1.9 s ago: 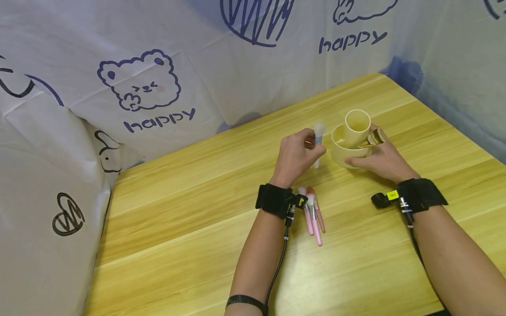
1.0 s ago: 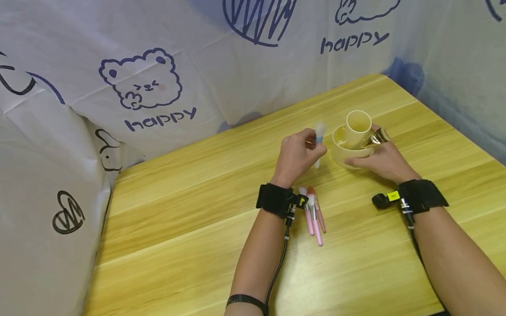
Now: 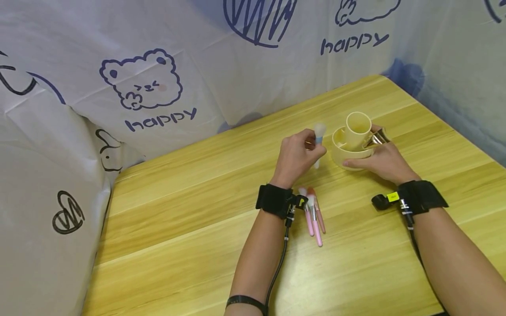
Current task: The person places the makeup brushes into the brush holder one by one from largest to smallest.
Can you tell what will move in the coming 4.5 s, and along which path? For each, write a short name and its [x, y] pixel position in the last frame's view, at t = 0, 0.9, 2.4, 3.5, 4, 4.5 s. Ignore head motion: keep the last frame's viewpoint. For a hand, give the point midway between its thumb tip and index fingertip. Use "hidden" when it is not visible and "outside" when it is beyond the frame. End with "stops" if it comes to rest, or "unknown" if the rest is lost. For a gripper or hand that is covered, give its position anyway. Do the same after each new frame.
blue makeup brush with white bristles: [319, 145] [319, 144] [320, 139] [338, 146] [341, 149] [341, 149]
left hand: [315, 144] [315, 144] [316, 141] [332, 139] [321, 143] [316, 146]

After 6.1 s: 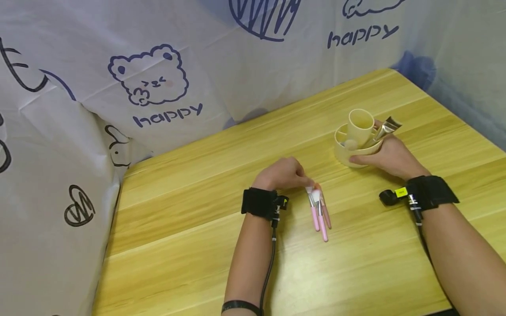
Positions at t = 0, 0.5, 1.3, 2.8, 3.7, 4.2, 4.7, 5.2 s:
pink makeup brush with pale pink bristles: [313, 208] [314, 209] [308, 204] [301, 187] [297, 182] stops
left hand: [302, 187] [303, 191] [302, 186] [300, 184] [296, 175] stops

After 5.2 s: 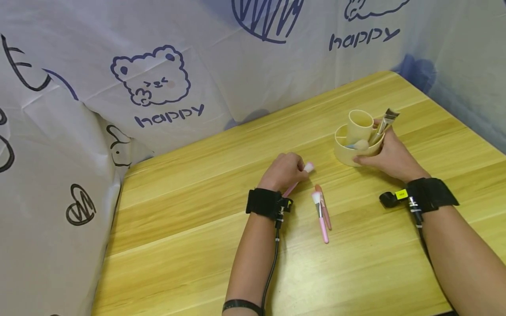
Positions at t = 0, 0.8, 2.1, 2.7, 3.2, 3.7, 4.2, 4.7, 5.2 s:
blue makeup brush with white bristles: [357, 146] [358, 146] [362, 146] [364, 146] [365, 146] stops

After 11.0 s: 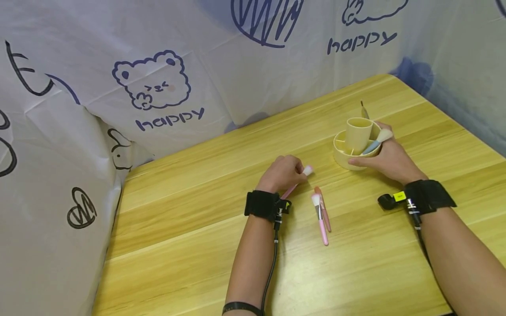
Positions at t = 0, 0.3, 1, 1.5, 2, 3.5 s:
pink makeup brush with pale pink bristles: [296, 183] [296, 183] [297, 184] [297, 182] [299, 177] [324, 138]
left hand: [297, 179] [297, 179] [298, 179] [300, 175] [301, 171] [330, 134]

